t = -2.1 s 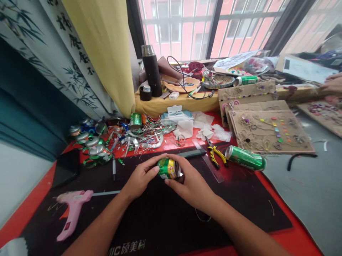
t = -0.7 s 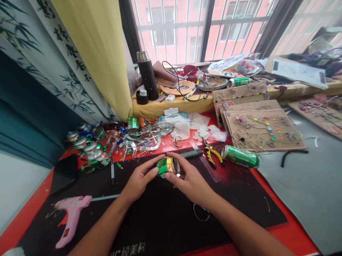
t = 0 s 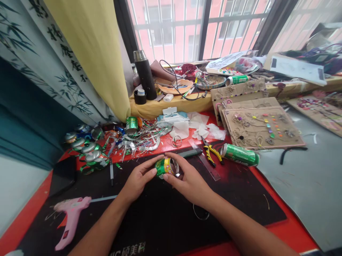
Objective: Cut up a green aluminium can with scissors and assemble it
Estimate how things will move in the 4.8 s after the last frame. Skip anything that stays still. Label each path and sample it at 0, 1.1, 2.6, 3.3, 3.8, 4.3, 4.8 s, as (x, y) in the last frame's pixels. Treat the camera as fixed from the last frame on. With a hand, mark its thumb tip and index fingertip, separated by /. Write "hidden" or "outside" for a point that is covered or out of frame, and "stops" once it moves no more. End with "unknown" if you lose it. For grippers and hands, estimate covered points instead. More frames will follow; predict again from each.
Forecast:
left hand: (158, 168)/(162, 156) (157, 168)/(163, 156) (163, 175)/(163, 154) (167, 177)/(164, 157) (161, 172)/(162, 158) (164, 176)/(164, 158) (164, 177)/(162, 158)
right hand: (164, 175)/(164, 154) (163, 176)/(164, 153) (172, 157)/(168, 160) (172, 154)/(171, 167) (169, 161)/(166, 162) (172, 155)/(169, 168) (172, 157)/(164, 166)

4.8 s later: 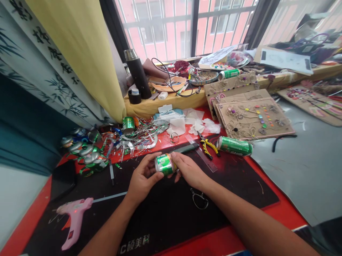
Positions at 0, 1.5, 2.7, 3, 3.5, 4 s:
short green and yellow cut-down can: (165, 164) (167, 171) (168, 170) (169, 170) (162, 159) (165, 163)
left hand: (163, 172)/(161, 154) (168, 171)/(168, 158) (168, 171)/(169, 161) (170, 176)/(167, 158) (162, 161)/(157, 154) (172, 170)/(161, 154)
right hand: (169, 152)/(163, 161) (166, 160)/(166, 167) (168, 161)/(168, 168) (168, 159)/(168, 166) (169, 153)/(169, 150) (168, 155)/(169, 150)

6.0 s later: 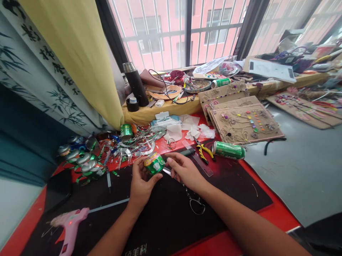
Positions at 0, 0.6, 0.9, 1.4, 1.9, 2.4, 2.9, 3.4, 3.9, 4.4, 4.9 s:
short green and yellow cut-down can: (154, 164) (161, 164) (160, 166) (160, 166) (148, 158) (144, 159) (145, 161) (146, 161) (146, 162) (146, 162) (144, 160)
left hand: (162, 172)/(147, 158) (165, 176)/(152, 155) (164, 175)/(153, 158) (164, 178)/(153, 156) (149, 162)/(140, 149) (149, 163)/(139, 146) (148, 162)/(139, 148) (144, 161)/(142, 148) (145, 162)/(141, 147) (149, 164)/(143, 149) (141, 158)/(134, 147)
right hand: (165, 160)/(163, 157) (166, 157)/(162, 167) (166, 157)/(162, 169) (162, 162)/(160, 160) (165, 161)/(162, 156) (166, 158)/(164, 157) (166, 160)/(163, 158) (166, 161)/(163, 160) stops

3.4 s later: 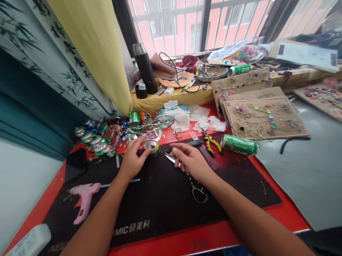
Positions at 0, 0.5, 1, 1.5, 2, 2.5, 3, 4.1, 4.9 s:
short green and yellow cut-down can: (152, 148) (152, 149) (151, 149) (150, 146) (158, 155) (159, 153) (162, 156) (165, 159) (165, 161)
left hand: (150, 147)/(148, 135) (151, 148)/(147, 134) (154, 150)/(150, 136) (148, 145)/(141, 134) (151, 148)/(155, 142) (162, 165)/(160, 142) (166, 168)/(163, 143) (163, 168)/(162, 141) unknown
right hand: (171, 149)/(169, 148) (170, 150)/(167, 147) (169, 153)/(166, 148) (169, 152)/(166, 148) (163, 161)/(163, 146) (164, 160)/(163, 146) (163, 163)/(163, 144) stops

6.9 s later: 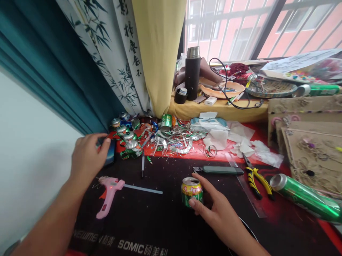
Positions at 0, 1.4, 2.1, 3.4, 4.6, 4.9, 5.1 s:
short green and yellow cut-down can: (192, 192) (203, 186) (204, 185) (200, 179) (202, 178) (203, 176) (200, 178)
left hand: (112, 140)/(110, 139) (206, 207)/(201, 169) (206, 205)/(201, 167) (198, 190)/(195, 162) (198, 186)/(196, 162) (198, 185)/(196, 161) (200, 188)/(197, 161)
right hand: (189, 197)/(190, 174) (205, 182)/(195, 174) (205, 181)/(197, 175) (207, 177)/(195, 171) (208, 177)/(197, 167) (208, 178)/(199, 163) (203, 181)/(200, 161)

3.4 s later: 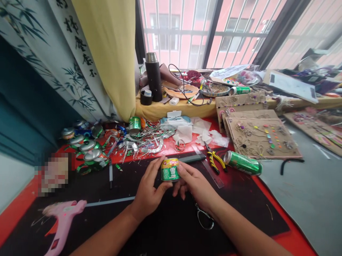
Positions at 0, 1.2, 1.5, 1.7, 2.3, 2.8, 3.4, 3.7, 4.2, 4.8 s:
left hand: (170, 181)/(165, 156) (171, 178)/(166, 156) (170, 177)/(166, 155) (172, 179)/(167, 155) (170, 175)/(162, 155) (169, 171)/(163, 157) (169, 173)/(163, 155) (170, 176)/(168, 158) (173, 177)/(164, 156) (174, 180)/(164, 155)
right hand: (175, 165)/(167, 165) (175, 165)/(168, 160) (175, 166)/(169, 157) (172, 170)/(170, 154) (172, 171)/(170, 154) (172, 171)/(172, 151) (173, 170)/(173, 153) (172, 170)/(170, 156) (172, 170)/(168, 159) (174, 169)/(173, 156)

